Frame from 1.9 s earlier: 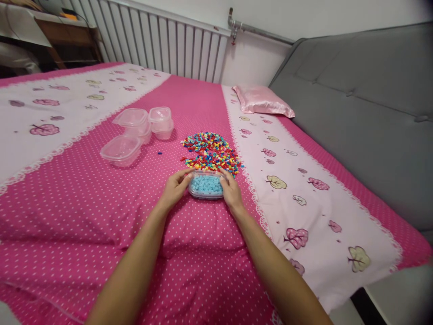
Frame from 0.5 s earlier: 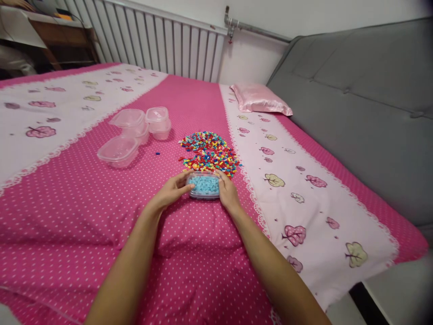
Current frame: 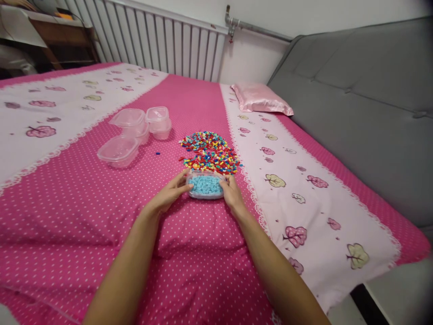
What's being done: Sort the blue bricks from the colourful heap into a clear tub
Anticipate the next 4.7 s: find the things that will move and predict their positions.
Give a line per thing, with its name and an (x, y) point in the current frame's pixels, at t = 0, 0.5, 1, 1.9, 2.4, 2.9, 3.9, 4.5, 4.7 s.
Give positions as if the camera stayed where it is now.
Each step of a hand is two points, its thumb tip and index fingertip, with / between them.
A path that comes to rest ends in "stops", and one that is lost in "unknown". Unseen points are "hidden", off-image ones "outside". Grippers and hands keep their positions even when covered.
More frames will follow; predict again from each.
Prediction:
clear plastic lid: (206, 185) (205, 185) (205, 185) (205, 184) (206, 185) (206, 178) (203, 174) (202, 180) (203, 181)
left hand: (195, 185)/(193, 166) (196, 185)/(199, 173) (197, 189)/(199, 174) (201, 204)/(201, 177) (197, 199)/(200, 176) (193, 193)/(196, 173) (196, 196)/(190, 171) (200, 198)/(197, 178) (202, 199)/(199, 178)
right hand: (221, 181)/(221, 177) (221, 179)/(214, 173) (221, 181)/(213, 173) (210, 187)/(211, 170) (209, 201)/(210, 174) (210, 195)/(215, 174) (205, 198)/(212, 173) (207, 195)/(207, 179) (207, 196)/(209, 179)

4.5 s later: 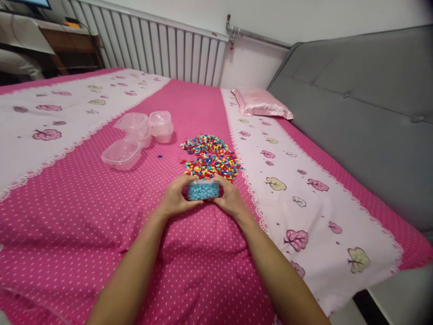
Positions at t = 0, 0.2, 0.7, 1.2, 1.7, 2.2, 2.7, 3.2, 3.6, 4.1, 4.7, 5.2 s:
clear tub of light blue bricks: (204, 191) (205, 192) (206, 193) (215, 194) (216, 198) (213, 198) (212, 204) (211, 207) (199, 195) (212, 189) (211, 197) (215, 194)
clear plastic lid: (204, 182) (205, 183) (206, 185) (215, 192) (216, 196) (213, 197) (212, 203) (211, 206) (199, 194) (212, 187) (211, 195) (215, 192)
left hand: (202, 200)/(198, 180) (204, 201)/(200, 181) (208, 203)/(204, 185) (234, 219)/(230, 201) (205, 187)/(205, 179) (209, 188)/(206, 178) (201, 179)/(210, 182) unknown
right hand: (208, 198)/(209, 181) (208, 198)/(210, 182) (213, 196)/(211, 182) (225, 193)/(213, 180) (222, 179)/(216, 180) (221, 177)/(215, 177) (217, 179)/(214, 184) (216, 182)/(215, 188) (213, 179)/(206, 182) (225, 172)/(214, 175) (221, 175)/(214, 183) (232, 169)/(217, 179)

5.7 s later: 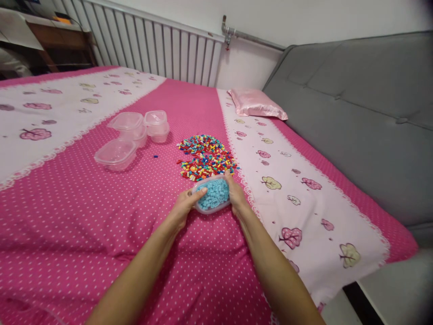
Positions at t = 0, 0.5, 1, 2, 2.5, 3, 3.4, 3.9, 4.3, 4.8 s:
clear plastic lid: (212, 194) (212, 193) (215, 189) (194, 169) stops
left hand: (208, 189)/(211, 190) (200, 182)/(199, 179) (217, 208)/(207, 177) (190, 177)/(195, 178) (190, 177)/(194, 175) stops
right hand: (225, 171)/(217, 184) (227, 173)/(213, 184) (240, 170)/(225, 179) (222, 192)/(217, 189) (212, 195)/(205, 182) (192, 217)/(195, 189) (192, 217)/(198, 183) (195, 208)/(214, 182) (195, 208)/(214, 180) (188, 214)/(204, 185)

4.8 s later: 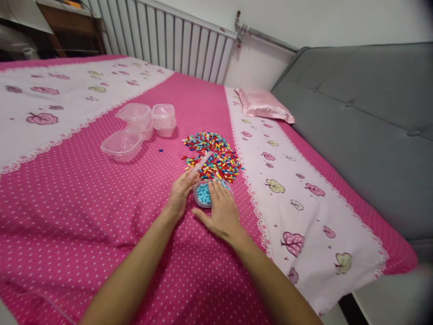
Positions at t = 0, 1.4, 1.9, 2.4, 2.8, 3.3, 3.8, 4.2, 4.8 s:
clear tub of light blue bricks: (212, 194) (212, 194) (212, 194) (215, 193) (214, 194) (216, 195) (218, 196) (219, 200) (216, 195)
clear plastic lid: (200, 165) (205, 174) (217, 189) (215, 190) (214, 191) (215, 193) (216, 195) (218, 198) (215, 193)
left hand: (196, 174)/(198, 171) (206, 183)/(199, 167) (220, 206)/(212, 178) (213, 188)/(209, 176) (203, 181)/(204, 177) (201, 184)/(203, 179) (207, 186)/(207, 179) (209, 191)/(211, 182) (199, 180)/(208, 181)
right hand: (192, 210)/(209, 182) (231, 186)/(236, 173) (233, 182)/(228, 178) (230, 186)/(225, 178) (230, 186)/(227, 179) (229, 186)/(226, 180) (232, 187)/(227, 185) (233, 178)/(222, 186) (236, 178)/(224, 179)

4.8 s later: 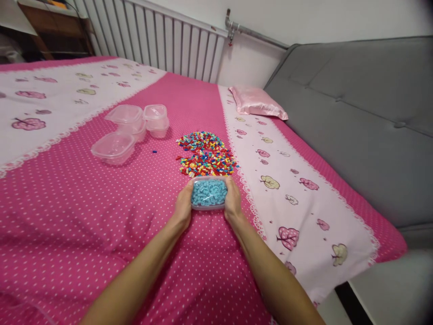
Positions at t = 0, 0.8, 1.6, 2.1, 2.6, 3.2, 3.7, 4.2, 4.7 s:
clear tub of light blue bricks: (209, 194) (208, 194) (204, 193) (199, 185) (202, 185) (219, 195) (221, 198) (214, 204) (210, 208)
clear plastic lid: (209, 192) (207, 193) (204, 192) (199, 183) (202, 182) (219, 194) (221, 197) (214, 203) (210, 207)
left hand: (193, 180)/(202, 181) (190, 178)/(199, 181) (188, 177)/(194, 178) (178, 175)/(191, 173) (182, 175)/(192, 172) (219, 202)/(218, 189) (217, 205)/(218, 191) (207, 182)/(215, 185) (202, 182)/(208, 187)
right hand: (230, 176)/(218, 178) (226, 179)/(221, 181) (222, 180)/(216, 178) (219, 178)/(212, 170) (218, 181)/(218, 174) (230, 172)/(221, 175) (228, 174)/(222, 176) (220, 179)/(216, 181) (215, 181)/(212, 185)

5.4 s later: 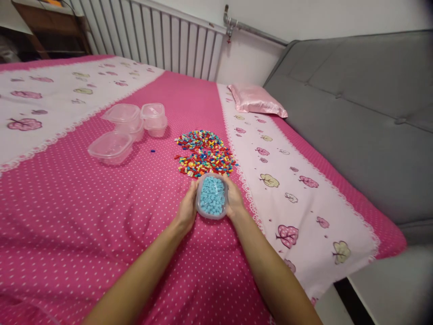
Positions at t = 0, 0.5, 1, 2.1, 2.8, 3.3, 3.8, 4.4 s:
clear tub of light blue bricks: (212, 197) (209, 195) (207, 193) (206, 179) (205, 179) (204, 183) stops
clear plastic lid: (212, 196) (209, 193) (207, 192) (205, 178) (205, 177) (204, 181) stops
left hand: (198, 177)/(211, 177) (202, 182)/(205, 179) (197, 183)/(200, 182) (205, 184)/(204, 179) (205, 184)/(203, 179) (194, 180)/(198, 178) stops

